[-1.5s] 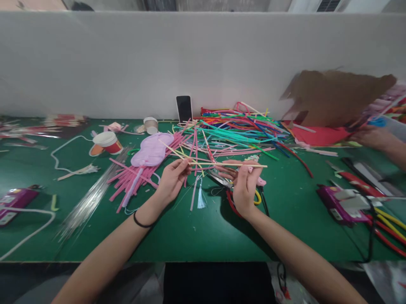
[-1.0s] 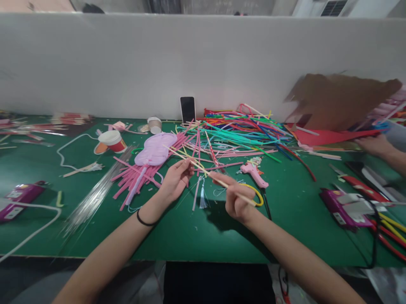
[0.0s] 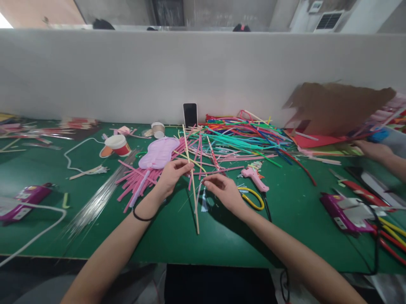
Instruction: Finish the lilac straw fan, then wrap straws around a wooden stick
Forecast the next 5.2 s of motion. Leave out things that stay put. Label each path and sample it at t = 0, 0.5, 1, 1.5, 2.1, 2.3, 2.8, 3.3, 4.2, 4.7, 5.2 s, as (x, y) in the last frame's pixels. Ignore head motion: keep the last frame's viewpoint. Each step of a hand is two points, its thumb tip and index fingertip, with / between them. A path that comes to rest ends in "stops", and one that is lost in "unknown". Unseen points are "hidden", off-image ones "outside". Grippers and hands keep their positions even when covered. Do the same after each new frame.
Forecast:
thin wooden stick: (195, 203) (164, 190) (133, 178) (136, 189) stops
thin wooden stick: (187, 149) (173, 149) (161, 149) (151, 150) (154, 154) stops
left hand: (195, 165)/(193, 167) (191, 163)/(191, 165) (153, 168)/(149, 160) (132, 204)/(133, 199) (135, 206)/(136, 198) (132, 206)/(134, 197) (132, 206)/(133, 198) (129, 206)/(131, 199) (132, 207)/(135, 199) (131, 209)/(133, 200) (130, 207)/(131, 201)
right hand: (205, 184)/(202, 181) (191, 168)/(192, 165) (167, 157)/(167, 160) (147, 167)/(146, 168) (150, 165)/(150, 167) (150, 164)/(146, 167) (150, 167)/(151, 168) (148, 168)/(152, 170) (153, 168)/(149, 172) (151, 167)/(151, 169) (150, 168)/(153, 168)

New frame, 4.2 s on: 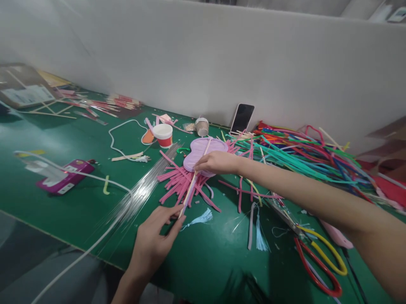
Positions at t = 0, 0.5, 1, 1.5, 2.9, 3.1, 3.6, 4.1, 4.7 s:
thin wooden stick: (188, 196) (187, 196) (186, 193) (228, 221) (296, 262) (294, 260) (288, 252) (278, 244) (265, 241)
thin wooden stick: (204, 155) (205, 155) (206, 154) (242, 146) (329, 190) (327, 192) (317, 189) (301, 189) (305, 206)
pink hot glue gun: (335, 233) (335, 233) (335, 233) (335, 233) (335, 233) (335, 233) (339, 214) (364, 213) (351, 218)
left hand: (183, 218)/(186, 208) (181, 219)/(185, 209) (181, 217)/(182, 209) (216, 205)/(219, 200) (321, 235)/(305, 235) (319, 234)/(303, 233) (309, 227)/(297, 227) (299, 222)/(288, 224) (294, 229)/(279, 228)
right hand: (201, 171)/(195, 174) (201, 170)/(197, 170) (199, 171)/(200, 169) (240, 186)/(233, 187) (318, 226)/(300, 222) (316, 224)/(300, 222) (322, 211)/(324, 213) (367, 216)/(356, 218) (353, 225)/(329, 223)

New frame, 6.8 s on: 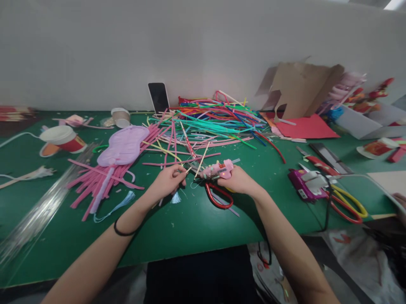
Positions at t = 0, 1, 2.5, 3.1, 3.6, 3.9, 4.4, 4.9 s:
thin wooden stick: (173, 187) (173, 190) (172, 193) (173, 192) (175, 192) (175, 190) (175, 190) (183, 193)
thin wooden stick: (202, 160) (202, 160) (202, 160) (202, 160) (202, 160) (202, 160) (205, 157) (224, 148)
pink hot glue gun: (221, 171) (221, 170) (222, 169) (229, 163) (251, 162) (250, 165) (247, 172) (247, 172)
left hand: (188, 174)/(186, 175) (191, 178)/(187, 184) (192, 180)/(190, 187) (192, 179)/(189, 185) (192, 178)/(188, 183) (191, 175)/(188, 180) (191, 173)/(188, 180) (196, 176)/(195, 182)
right hand: (219, 182)/(222, 182) (221, 179)/(223, 181) (221, 179)/(220, 180) (223, 171)/(223, 174) (248, 169)/(260, 165) (231, 161)/(238, 160) (203, 153)/(208, 161) (221, 142)/(222, 152)

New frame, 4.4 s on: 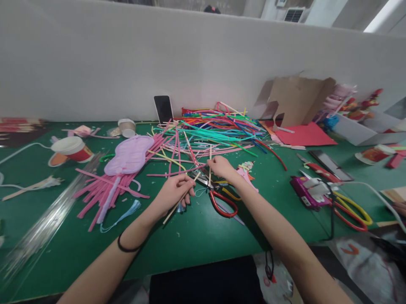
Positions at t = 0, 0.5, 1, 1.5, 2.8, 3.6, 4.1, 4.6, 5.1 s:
thin wooden stick: (181, 198) (190, 201) (188, 203) (190, 207) (187, 200) (188, 198) stops
thin wooden stick: (210, 165) (229, 158) (231, 159) (229, 159) (228, 155) (229, 154) (231, 152) (232, 152) (229, 150)
left hand: (197, 181)/(194, 188) (202, 184)/(201, 190) (204, 187)/(203, 194) (206, 189)/(203, 194) (201, 184)/(199, 188) (200, 184)/(201, 187) (204, 186)/(202, 187) stops
right hand: (207, 161)/(212, 169) (226, 151)/(226, 160) (232, 150)/(225, 161) (229, 152)/(225, 163) (222, 155)/(221, 161) (221, 156)/(217, 158) (222, 156)/(220, 160) (223, 155)/(222, 162) (219, 160)/(217, 156)

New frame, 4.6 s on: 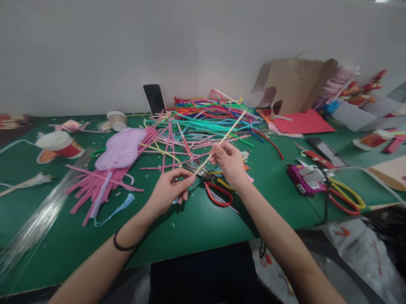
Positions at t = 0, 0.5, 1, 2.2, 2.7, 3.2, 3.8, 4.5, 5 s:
thin wooden stick: (222, 140) (218, 139) (220, 139) (206, 143) (212, 136) (214, 134) (206, 132) (207, 133) (211, 130)
left hand: (197, 179)/(194, 179) (196, 177)/(194, 178) (198, 179)/(194, 179) (194, 176)/(187, 175) (193, 177)/(188, 177) stops
right hand: (214, 145)/(214, 152) (211, 150)/(208, 146) (209, 150)/(211, 151) (197, 162)/(193, 158) (196, 164)/(195, 165) (194, 164)/(196, 169) (189, 171)/(192, 174) (191, 169)/(193, 172) (191, 168)/(192, 169)

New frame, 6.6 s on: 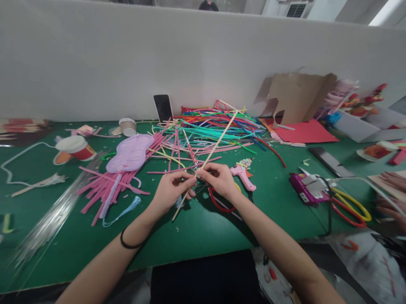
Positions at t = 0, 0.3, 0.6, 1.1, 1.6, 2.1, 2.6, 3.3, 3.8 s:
thin wooden stick: (187, 193) (186, 193) (187, 192) (188, 195) (187, 187) (180, 186) (189, 191) (184, 186) (186, 185)
right hand: (196, 173)/(201, 178) (196, 173)/(198, 179) (196, 174)/(198, 179) (196, 174)/(200, 178) (196, 173)/(198, 178) (193, 179)/(190, 173) (196, 174)/(198, 175) (196, 174)/(194, 172) (195, 173)/(198, 175)

